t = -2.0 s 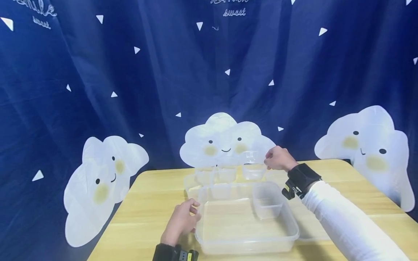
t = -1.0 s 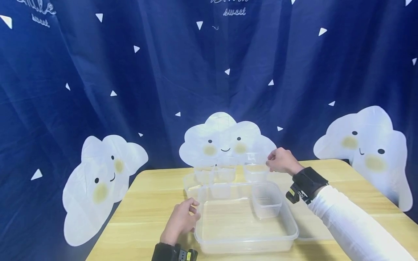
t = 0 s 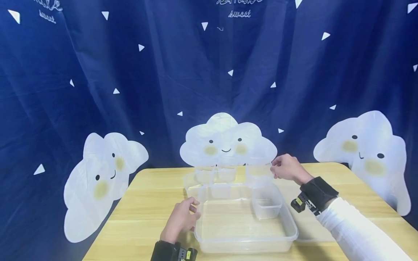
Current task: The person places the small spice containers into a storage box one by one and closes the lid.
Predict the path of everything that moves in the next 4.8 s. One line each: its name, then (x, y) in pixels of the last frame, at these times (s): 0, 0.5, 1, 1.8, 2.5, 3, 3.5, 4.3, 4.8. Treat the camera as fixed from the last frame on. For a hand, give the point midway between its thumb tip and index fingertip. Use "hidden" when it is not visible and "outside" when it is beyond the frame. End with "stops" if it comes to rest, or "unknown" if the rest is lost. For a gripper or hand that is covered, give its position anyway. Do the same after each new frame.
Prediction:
small clear plastic spice container: (259, 173) (262, 177) (263, 180) (265, 183) (268, 188) (270, 192) (271, 197) (275, 204) (277, 208)
right hand: (272, 169) (276, 172) (277, 175) (280, 180) (283, 185) (285, 189) (287, 194) (290, 201) (292, 205)

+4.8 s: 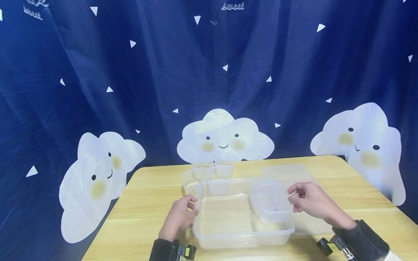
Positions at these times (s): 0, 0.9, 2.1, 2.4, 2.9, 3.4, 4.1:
small clear plastic spice container: (274, 202) (274, 208) (273, 213) stops
right hand: (289, 199) (292, 205) (288, 210) (289, 211) stops

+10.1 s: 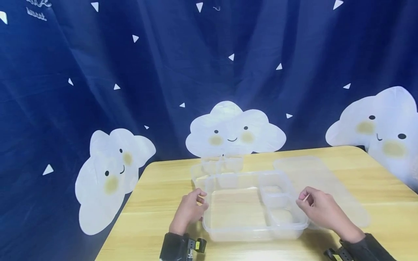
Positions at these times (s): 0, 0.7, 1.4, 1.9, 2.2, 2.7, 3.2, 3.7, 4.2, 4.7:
left hand: (206, 202) (207, 202) (199, 194) (192, 183) (190, 183) (192, 181) (193, 181) (194, 181) (193, 179) (189, 178)
right hand: (299, 203) (300, 180) (294, 187) (294, 188) (295, 191) stops

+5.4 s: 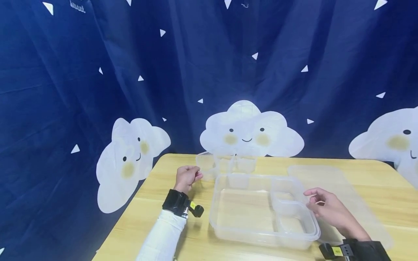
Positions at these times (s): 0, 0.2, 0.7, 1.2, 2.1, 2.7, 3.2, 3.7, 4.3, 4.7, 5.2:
small clear plastic spice container: (208, 166) (207, 165) (208, 163) (209, 162) (220, 165) (223, 168) (225, 171) (227, 174) (229, 180) stops
left hand: (198, 169) (198, 168) (198, 166) (198, 164) (206, 166) (210, 170) (212, 173) (214, 176) (216, 181) stops

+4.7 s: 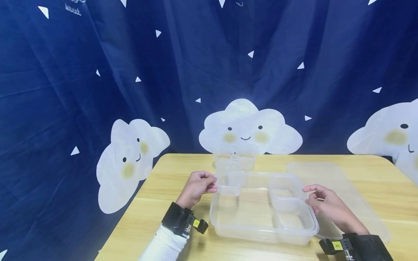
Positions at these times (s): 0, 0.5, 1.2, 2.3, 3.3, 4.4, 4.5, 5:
small clear plastic spice container: (229, 179) (229, 180) (228, 182) (230, 184) (230, 189) (232, 192) stops
left hand: (216, 180) (215, 181) (215, 182) (217, 184) (219, 187) stops

